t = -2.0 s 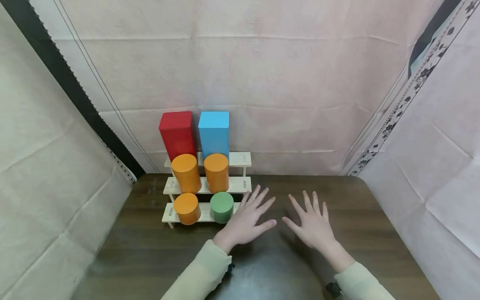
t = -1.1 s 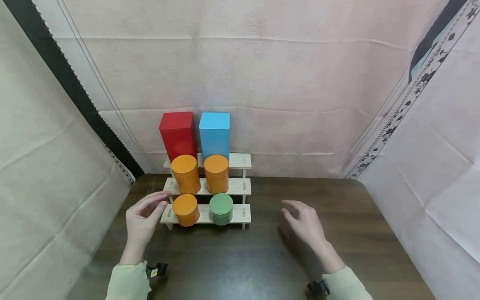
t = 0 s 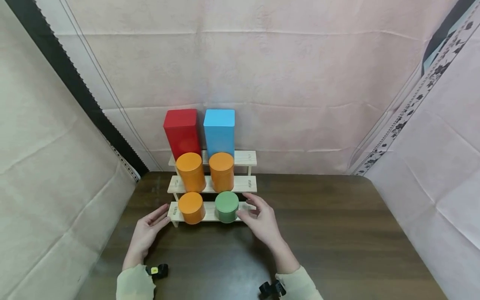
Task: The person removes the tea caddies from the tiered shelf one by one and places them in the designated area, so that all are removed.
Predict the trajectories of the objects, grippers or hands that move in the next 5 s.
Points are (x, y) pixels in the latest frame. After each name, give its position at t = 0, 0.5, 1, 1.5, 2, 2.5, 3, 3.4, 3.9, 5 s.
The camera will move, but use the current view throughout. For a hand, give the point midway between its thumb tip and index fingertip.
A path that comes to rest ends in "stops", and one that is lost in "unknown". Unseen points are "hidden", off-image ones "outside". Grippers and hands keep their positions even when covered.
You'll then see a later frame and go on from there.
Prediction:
green cylindrical tea caddy: (227, 207) (227, 207) (226, 206) (226, 206) (226, 206) (227, 207) (227, 207) (234, 205) (263, 199) (273, 188)
right hand: (237, 203) (228, 203) (225, 205) (223, 209) (223, 209) (223, 209) (224, 210) (233, 206) (265, 198) (273, 186)

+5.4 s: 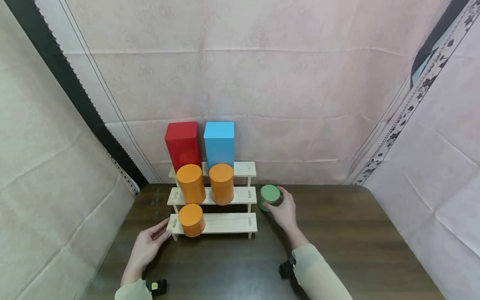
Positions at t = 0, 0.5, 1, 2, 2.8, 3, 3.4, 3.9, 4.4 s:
right hand: (269, 195) (270, 193) (270, 193) (272, 195) (276, 197) (277, 197) (282, 199) (286, 199) (287, 200)

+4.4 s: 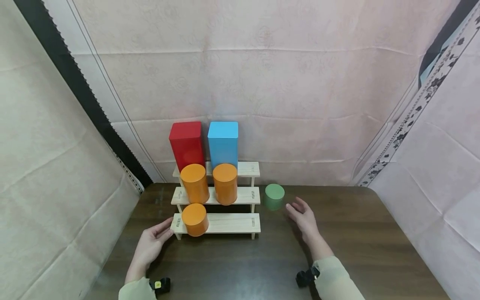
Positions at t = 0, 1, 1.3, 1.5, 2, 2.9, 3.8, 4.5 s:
right hand: (291, 201) (285, 205) (281, 208) (278, 209) (266, 208) (228, 212) (203, 215) (194, 215)

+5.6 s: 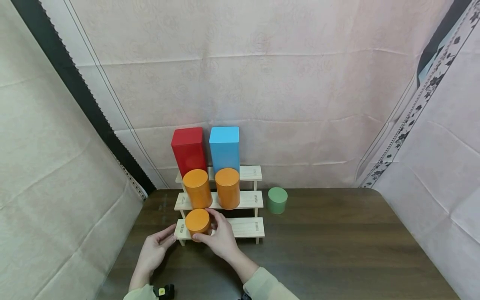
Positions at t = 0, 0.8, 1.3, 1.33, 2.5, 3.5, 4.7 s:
short orange cylindrical tea caddy: (199, 224) (204, 224) (216, 225) (217, 225) (245, 225) (261, 225) (288, 223)
right hand: (197, 220) (204, 220) (216, 220) (217, 220) (245, 222) (262, 222) (290, 221)

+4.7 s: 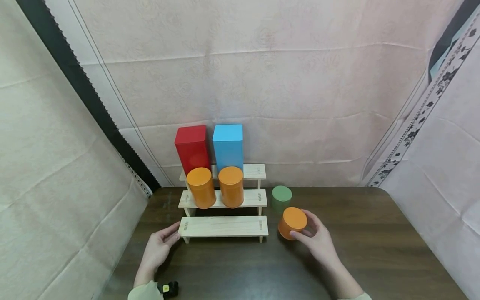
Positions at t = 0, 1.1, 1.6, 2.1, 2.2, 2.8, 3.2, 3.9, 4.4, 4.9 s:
short orange cylindrical tea caddy: (293, 223) (308, 203) stops
right hand: (294, 220) (310, 200) (310, 198) (309, 198) (309, 198) (309, 200) (310, 201) (313, 201) stops

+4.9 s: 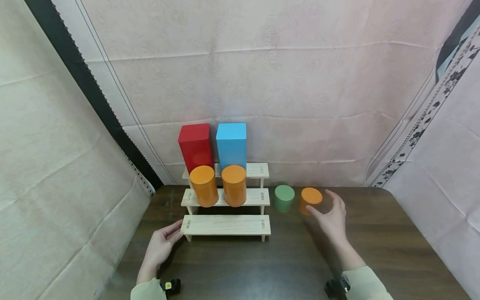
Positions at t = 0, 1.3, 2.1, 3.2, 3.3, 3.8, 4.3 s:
right hand: (316, 199) (294, 202) (261, 201) (234, 182) stops

